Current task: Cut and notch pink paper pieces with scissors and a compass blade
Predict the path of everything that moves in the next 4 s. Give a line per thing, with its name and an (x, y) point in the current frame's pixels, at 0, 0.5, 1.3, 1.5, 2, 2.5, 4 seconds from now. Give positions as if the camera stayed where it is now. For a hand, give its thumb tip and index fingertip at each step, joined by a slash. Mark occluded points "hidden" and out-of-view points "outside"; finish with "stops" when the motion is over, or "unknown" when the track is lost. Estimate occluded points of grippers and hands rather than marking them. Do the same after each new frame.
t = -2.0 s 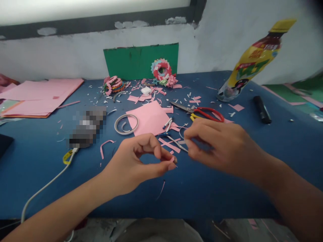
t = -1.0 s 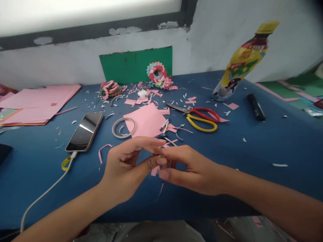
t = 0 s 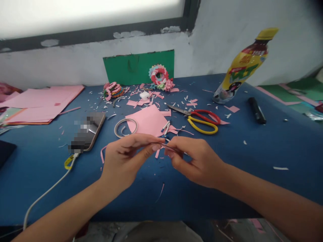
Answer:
folded pink paper strip: (168, 147) (164, 140) (165, 144) (166, 145) (169, 145) (172, 143) (173, 146)
left hand: (160, 146)/(161, 143) (160, 147)/(160, 137) (162, 149)/(162, 148) (162, 149)/(162, 149) (166, 157)/(167, 150) (164, 158)/(170, 149) (160, 156)/(170, 151)
right hand: (169, 153)/(167, 156) (172, 144)/(161, 136) (172, 147)/(161, 138) (172, 146)/(161, 138) (169, 151)/(165, 142) (176, 144)/(163, 143) (180, 148)/(163, 148)

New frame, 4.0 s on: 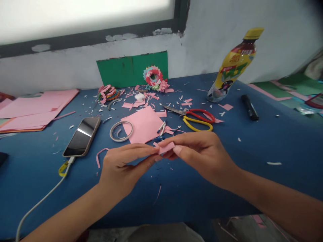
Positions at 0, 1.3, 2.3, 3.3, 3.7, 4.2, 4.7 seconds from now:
folded pink paper strip: (166, 148) (161, 144) (149, 156) (156, 143) (155, 146) (155, 145) (154, 148)
left hand: (155, 158)/(163, 153) (155, 153)/(158, 150) (149, 145)/(144, 153) (152, 146)/(153, 140) (150, 149)/(157, 146) (148, 148)/(154, 145) (145, 156)/(154, 149)
right hand: (172, 149)/(155, 150) (163, 147)/(155, 146) (163, 158)/(158, 155) (160, 146)/(157, 142) (159, 148)/(154, 150) (163, 143)/(157, 145) (166, 149)/(152, 151)

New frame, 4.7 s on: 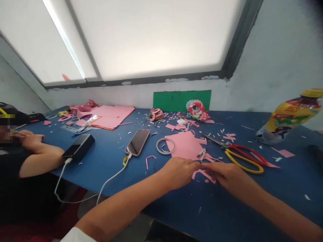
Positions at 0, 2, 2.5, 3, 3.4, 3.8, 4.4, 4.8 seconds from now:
folded pink paper strip: (201, 166) hidden (185, 185) (183, 186) (191, 181) (191, 181) (197, 189) (191, 191)
clear plastic stencil ruler: hidden hidden hidden (157, 118) (204, 178) (199, 190) (202, 195) (204, 195)

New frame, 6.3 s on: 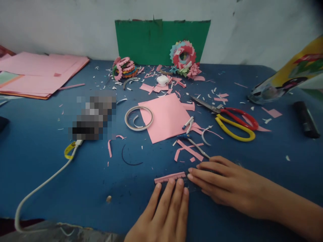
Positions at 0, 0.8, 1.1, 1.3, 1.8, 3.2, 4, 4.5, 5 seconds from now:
clear plastic stencil ruler: (191, 183) (191, 183) (191, 183) (192, 184) (192, 184) (192, 184) (200, 178) stops
left hand: (182, 220)/(187, 192) (183, 220)/(187, 191) (178, 215)/(186, 187) stops
right hand: (206, 189)/(189, 180) (205, 189)/(188, 180) (206, 188)/(189, 179) (206, 188)/(189, 180) (204, 186)/(190, 179) (204, 187)/(189, 180) outside/(322, 126) (247, 122)/(235, 118) (201, 140)/(212, 146)

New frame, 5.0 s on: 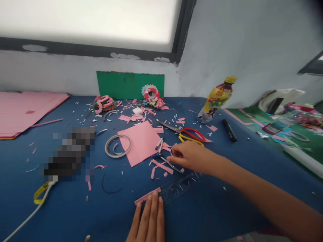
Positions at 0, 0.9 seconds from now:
metal drawing compass: (167, 161) (152, 142)
right hand: (168, 158)/(177, 161) (161, 142)/(157, 144)

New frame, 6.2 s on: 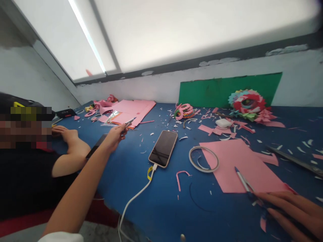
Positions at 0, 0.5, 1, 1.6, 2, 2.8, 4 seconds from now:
metal drawing compass: hidden hidden (255, 198) (307, 173) (315, 198) (298, 190) (256, 189)
pink paper offcut: hidden hidden hidden outside outside (277, 222) (277, 222)

